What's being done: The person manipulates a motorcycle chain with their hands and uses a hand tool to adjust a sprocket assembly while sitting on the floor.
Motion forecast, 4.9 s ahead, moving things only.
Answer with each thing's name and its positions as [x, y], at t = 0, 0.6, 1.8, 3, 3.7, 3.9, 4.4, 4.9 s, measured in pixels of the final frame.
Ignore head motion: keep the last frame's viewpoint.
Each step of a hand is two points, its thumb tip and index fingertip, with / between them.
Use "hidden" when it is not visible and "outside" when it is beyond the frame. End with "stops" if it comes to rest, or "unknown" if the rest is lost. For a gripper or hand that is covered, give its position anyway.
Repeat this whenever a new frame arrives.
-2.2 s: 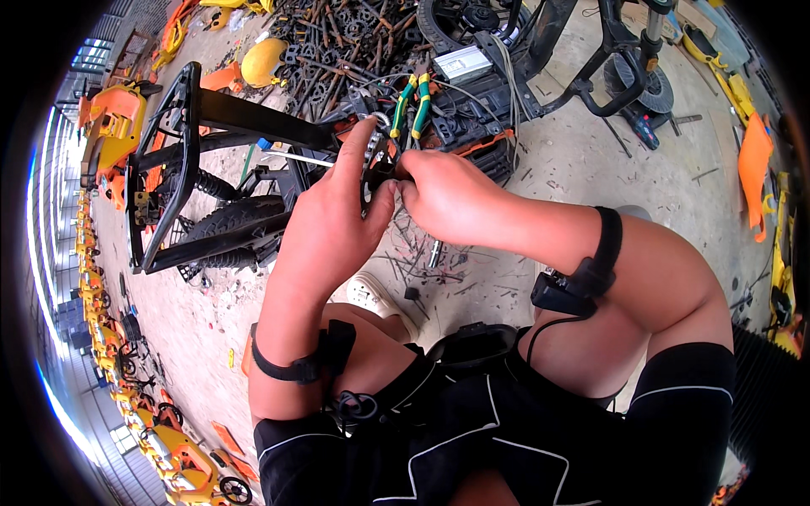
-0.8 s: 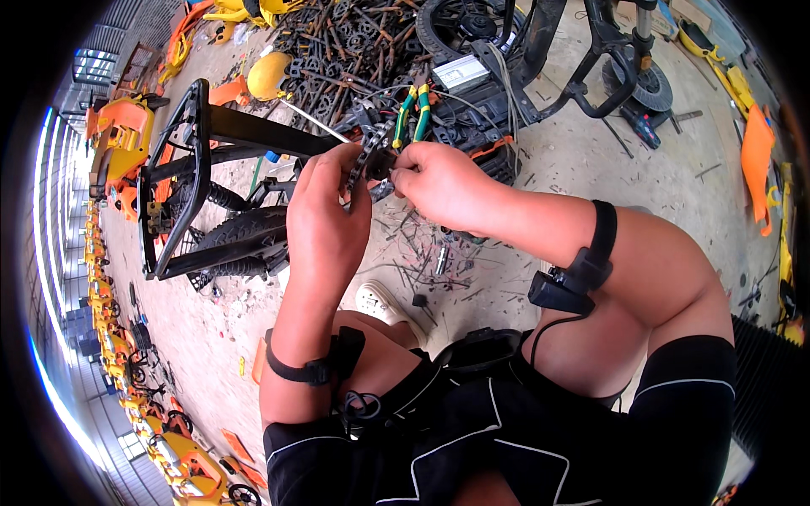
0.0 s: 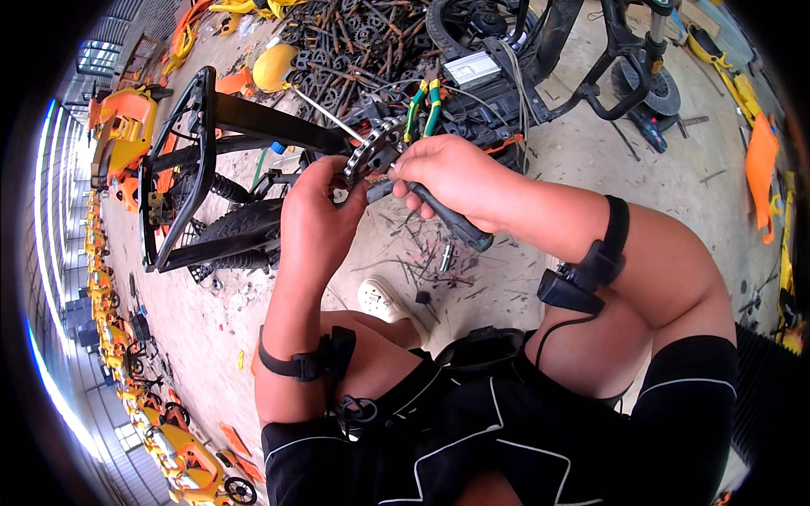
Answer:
black-handled long screwdriver: [392, 171] [375, 179] [406, 150] [381, 201] [367, 204] [364, 200] [368, 198] [374, 199]
metal sprocket: [376, 154] [363, 164] [420, 155] [401, 196] [389, 199] [386, 195] [390, 191] [398, 194]
silver roller chain: [364, 149] [349, 160] [413, 153] [397, 197] [387, 199] [385, 195] [387, 193] [395, 195]
left hand: [361, 185]/[347, 164] [348, 189]/[333, 181] [358, 172]/[355, 157] [371, 211]/[365, 199] [368, 210]/[361, 210] [366, 207]/[358, 200] stops
right hand: [393, 171]/[391, 182] [379, 186]/[382, 197] [439, 175]/[449, 166] [459, 206]/[449, 179] [422, 208]/[394, 176] [424, 209]/[399, 188] [433, 210]/[409, 197] [426, 203]/[404, 165]

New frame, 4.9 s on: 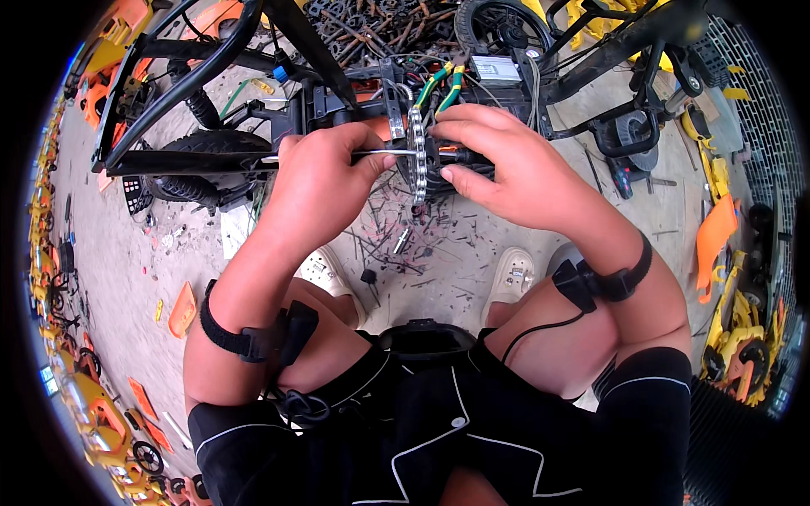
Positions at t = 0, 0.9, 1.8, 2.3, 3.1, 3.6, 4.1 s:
metal sprocket: [423, 154] [422, 151] [434, 156] [427, 147] [410, 154] stops
silver roller chain: [419, 154] [420, 151] [433, 156] [424, 147] [405, 154] [401, 151] [399, 159]
left hand: [383, 161]/[373, 151] [387, 158]/[373, 157] [383, 159]/[369, 151] [374, 154]/[361, 144] [388, 166]/[396, 136] [392, 164]/[399, 140] [391, 163]/[397, 143]
right hand: [452, 172]/[441, 128] [446, 165]/[442, 135] [453, 172]/[453, 137] [468, 163]/[467, 137] [453, 165]/[452, 148] [456, 163]/[449, 141] [449, 168]/[445, 149]

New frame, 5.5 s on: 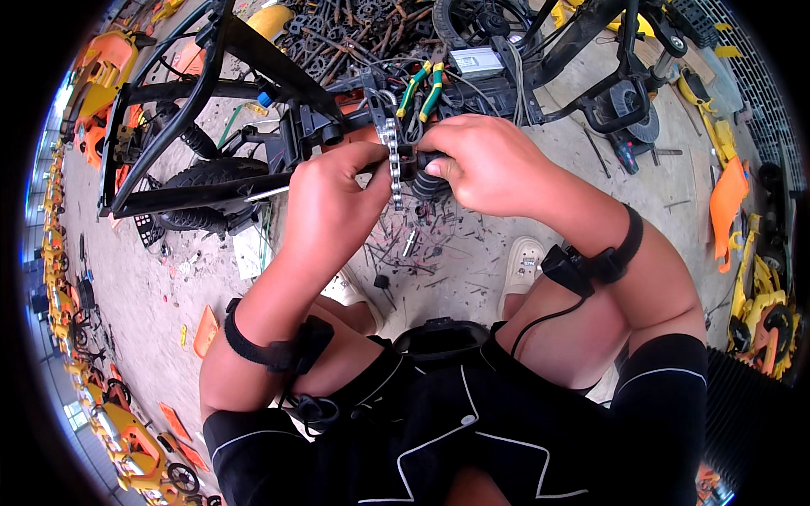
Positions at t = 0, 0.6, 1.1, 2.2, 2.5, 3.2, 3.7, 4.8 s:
black-handled long screwdriver: [405, 161] [395, 149] [395, 152] [500, 139] [496, 148] [487, 143] [477, 154] [406, 166]
metal sprocket: [397, 161] [386, 147] [378, 140] [349, 207] [347, 222] [363, 238] [371, 245] [424, 166]
silver roller chain: [394, 162] [377, 147] [367, 135] [352, 200] [351, 216] [367, 234] [376, 240] [433, 163]
left hand: [387, 164]/[383, 153] [375, 187]/[369, 141] [367, 152]/[356, 143] [320, 210]/[323, 195] [324, 225]/[325, 210] [331, 234]/[339, 222] [340, 240]/[351, 224] [379, 189]/[376, 155]
right hand: [436, 166]/[432, 153] [428, 157]/[427, 141] [419, 164]/[423, 148] [563, 131]/[548, 113] [556, 127]/[538, 110] [542, 120]/[526, 104] [527, 127]/[508, 113] [467, 165]/[453, 146]

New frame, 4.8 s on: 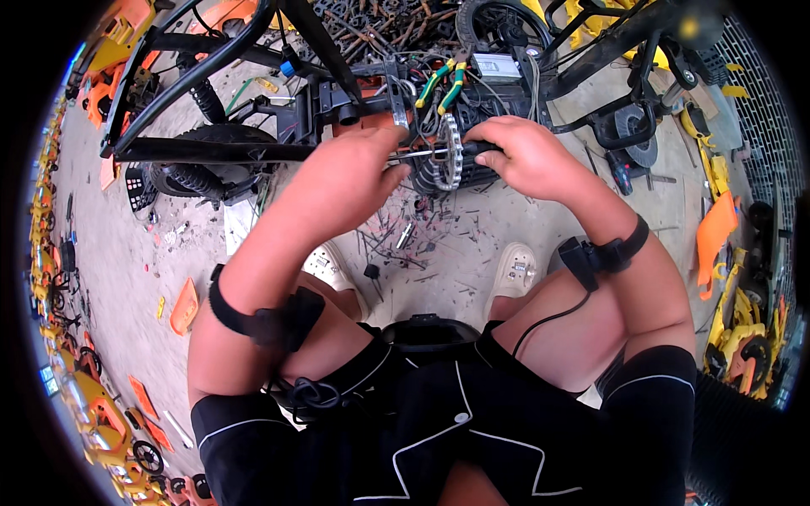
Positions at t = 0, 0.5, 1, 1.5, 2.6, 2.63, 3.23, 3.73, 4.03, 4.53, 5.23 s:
black-handled long screwdriver: [424, 153] [418, 138] [430, 150] [437, 155] [426, 149] [425, 149] [422, 161] [417, 121] [408, 121] [409, 147] [417, 159]
metal sprocket: [445, 153] [436, 142] [420, 147] [428, 154] [444, 151] [444, 151] [439, 160] [433, 133] [433, 129] [427, 149] [426, 162]
silver roller chain: [454, 152] [440, 142] [411, 144] [412, 147] [443, 151] [442, 151] [445, 161] [440, 134] [443, 130] [440, 149] [441, 168]
left hand: [400, 169]/[400, 136] [419, 155]/[419, 123] [395, 165]/[407, 130] [371, 161]/[408, 129] [430, 171]/[427, 126] [428, 171]/[428, 127] [414, 179]/[423, 138] [389, 137]/[418, 89] [384, 135]/[394, 92] [402, 154]/[396, 143] [400, 162]/[391, 156]
right hand: [483, 159]/[472, 140] [457, 149]/[462, 120] [449, 159]/[455, 140] [470, 163]/[465, 142] [473, 174]/[472, 147] [471, 176]/[471, 150] [459, 177]/[455, 175] [451, 157]/[446, 149] [462, 151]/[460, 141] [468, 168]/[464, 150] [472, 157]/[465, 166]

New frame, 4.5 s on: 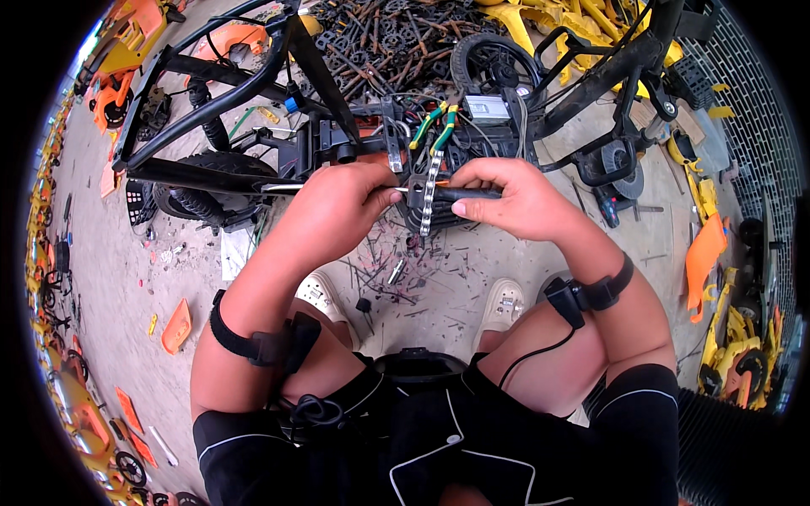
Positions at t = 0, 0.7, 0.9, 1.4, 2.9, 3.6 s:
black-handled long screwdriver: [402, 190] [409, 201] [408, 203] [400, 203] [398, 225] [413, 224]
metal sprocket: [419, 192] [417, 204] [418, 205] [417, 209] [424, 232] [420, 241]
silver roller chain: [430, 192] [431, 210] [429, 207] [426, 214] [441, 265] [435, 264]
left hand: [396, 196]/[390, 186] [394, 203]/[386, 198] [395, 204]/[386, 199] [404, 217]/[400, 188] [412, 244]/[414, 216] [427, 242]/[428, 215]
right hand: [455, 210]/[452, 193] [460, 200]/[453, 208] [459, 202]/[453, 207] [465, 186]/[453, 201] [452, 278]/[437, 259] [453, 275]/[440, 260]

